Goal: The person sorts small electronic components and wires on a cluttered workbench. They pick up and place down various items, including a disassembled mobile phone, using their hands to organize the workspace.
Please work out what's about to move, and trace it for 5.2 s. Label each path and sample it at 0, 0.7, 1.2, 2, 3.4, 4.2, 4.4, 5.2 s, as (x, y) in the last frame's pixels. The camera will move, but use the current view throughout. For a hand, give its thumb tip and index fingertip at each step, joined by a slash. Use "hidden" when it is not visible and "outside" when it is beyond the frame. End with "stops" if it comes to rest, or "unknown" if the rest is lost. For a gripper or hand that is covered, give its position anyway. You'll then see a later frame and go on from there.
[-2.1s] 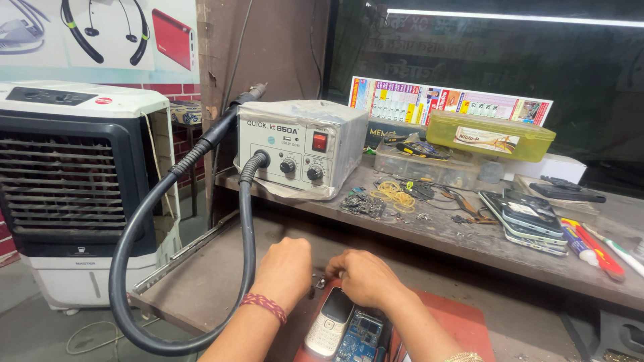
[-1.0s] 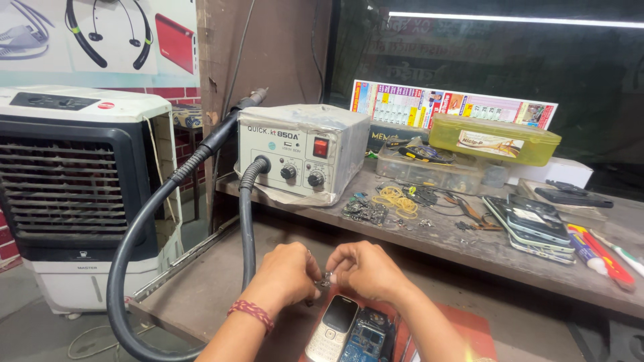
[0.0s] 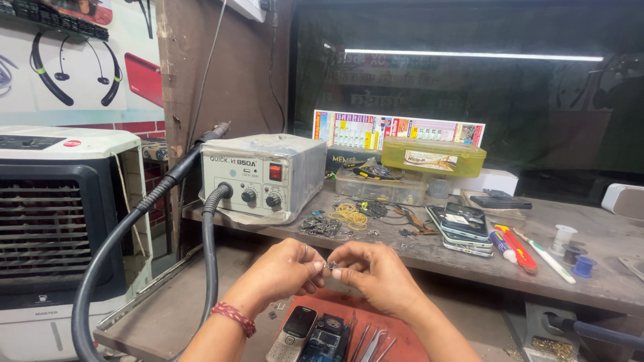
small silver metal component: (330, 266) (331, 268) (329, 269) (330, 269) (343, 268) (352, 269) stops
left hand: (320, 264)/(324, 275) (324, 265)/(322, 273) (320, 263)/(320, 279) (316, 259)/(321, 271) (337, 270)/(334, 271) (343, 265)/(341, 275) (341, 268)/(340, 274) (342, 273)/(340, 270)
right hand: (335, 273)/(330, 265) (336, 274)/(336, 270) (333, 272)/(332, 271) (339, 273)/(334, 272) (346, 274)/(351, 274) (354, 281)/(353, 266) (353, 278)/(353, 269) (354, 277)/(353, 278)

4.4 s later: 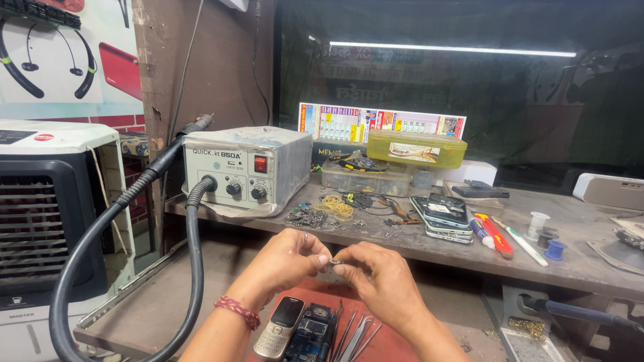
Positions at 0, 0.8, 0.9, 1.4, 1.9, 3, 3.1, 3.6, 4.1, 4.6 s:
small silver metal component: (335, 261) (333, 263) (334, 264) (396, 260) hidden hidden hidden hidden hidden hidden
left hand: (325, 260)/(325, 265) (326, 264)/(324, 261) (328, 265)/(326, 263) (352, 263)/(351, 260) (367, 283)/(374, 277) (257, 281)/(269, 276) (260, 278)/(269, 276) (262, 277)/(269, 277) (260, 275)/(267, 270) (248, 274)/(253, 271)
right hand: (337, 269)/(337, 260) (338, 267)/(337, 269) (339, 268)/(338, 274) (404, 270)/(402, 270) (503, 349)/(500, 348) (314, 277)/(308, 277) (313, 277)/(306, 275) (307, 274)/(301, 270) (287, 285)/(282, 280) (280, 286)/(277, 283)

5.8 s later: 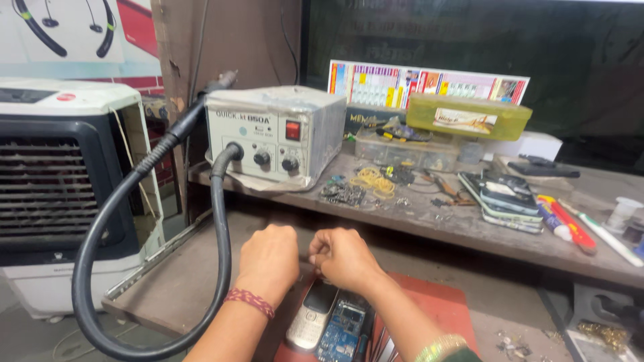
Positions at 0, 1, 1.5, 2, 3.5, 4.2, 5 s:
left hand: (283, 259)/(285, 253) (386, 197)/(389, 193) (389, 188)/(390, 188) (386, 185)/(394, 186) (391, 188)/(394, 186) (394, 189)/(398, 187) (398, 191)/(401, 184)
right hand: (317, 261)/(316, 259) (421, 198)/(418, 190) (421, 199)/(418, 194) (445, 189)/(432, 181) (414, 200)/(406, 194) (428, 174)/(418, 208) (412, 205)/(409, 196)

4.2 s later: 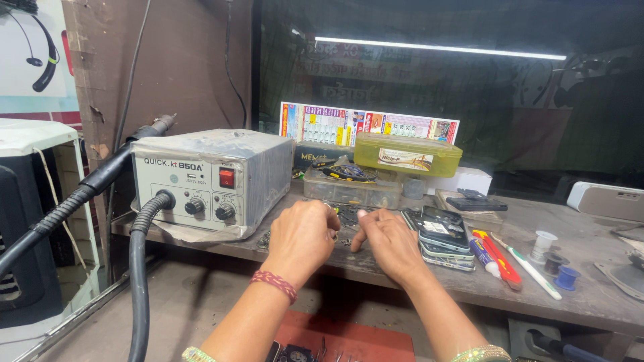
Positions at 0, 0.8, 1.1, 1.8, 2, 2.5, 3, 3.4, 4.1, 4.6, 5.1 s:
left hand: (329, 231)/(334, 229) (333, 233)/(336, 225) (332, 242)/(339, 235) (308, 231)/(321, 223) (314, 232)/(324, 224) (315, 237)/(326, 229) (302, 237)/(322, 232) (304, 240)/(321, 234) (245, 316)/(252, 307) (222, 337)/(231, 334) (222, 347)/(231, 344)
right hand: (362, 215)/(357, 247) (349, 245)/(347, 237) (355, 244)/(349, 238) (346, 257)/(344, 247) (361, 227)/(360, 223) (380, 249)/(379, 245) (399, 242)/(392, 244) (407, 249)/(396, 253) (286, 316)/(276, 306) (270, 342)/(256, 337) (269, 342)/(254, 336)

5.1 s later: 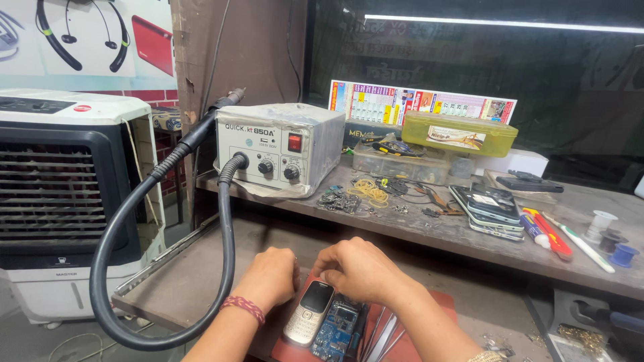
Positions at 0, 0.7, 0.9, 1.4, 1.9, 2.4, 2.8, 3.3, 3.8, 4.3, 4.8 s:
left hand: (287, 285)/(294, 284) (314, 244)/(317, 231) (297, 263)/(305, 258) (293, 280)/(291, 280) (295, 278)/(305, 268) (299, 273)/(303, 273) (287, 264)/(291, 266) (276, 261)/(283, 262) (271, 244)/(274, 241) (275, 262)/(280, 261) (273, 260)/(286, 260)
right hand: (331, 279)/(319, 274) (326, 258)/(327, 249) (335, 254)/(327, 246) (335, 268)/(325, 259) (340, 269)/(331, 263) (328, 272)/(319, 267) (328, 269)/(318, 264) (327, 267)/(317, 263) (329, 268)/(319, 262) (331, 267)/(321, 265) (334, 270)/(323, 265)

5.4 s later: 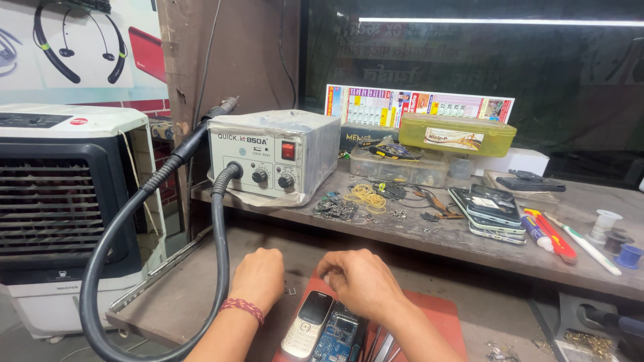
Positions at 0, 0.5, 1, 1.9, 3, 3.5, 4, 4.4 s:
left hand: (269, 278)/(272, 273) (279, 269)/(280, 260) (271, 272)/(274, 267) (277, 274)/(273, 272) (284, 262)/(286, 260) (356, 224)/(356, 223) (398, 211)/(396, 210) (422, 222)/(421, 220)
right hand: (333, 278)/(322, 272) (348, 262)/(339, 254) (347, 270)/(338, 263) (339, 281)/(330, 272) (352, 265)/(344, 254) (433, 218)/(431, 210) (451, 218)/(448, 212) (457, 213)/(452, 210)

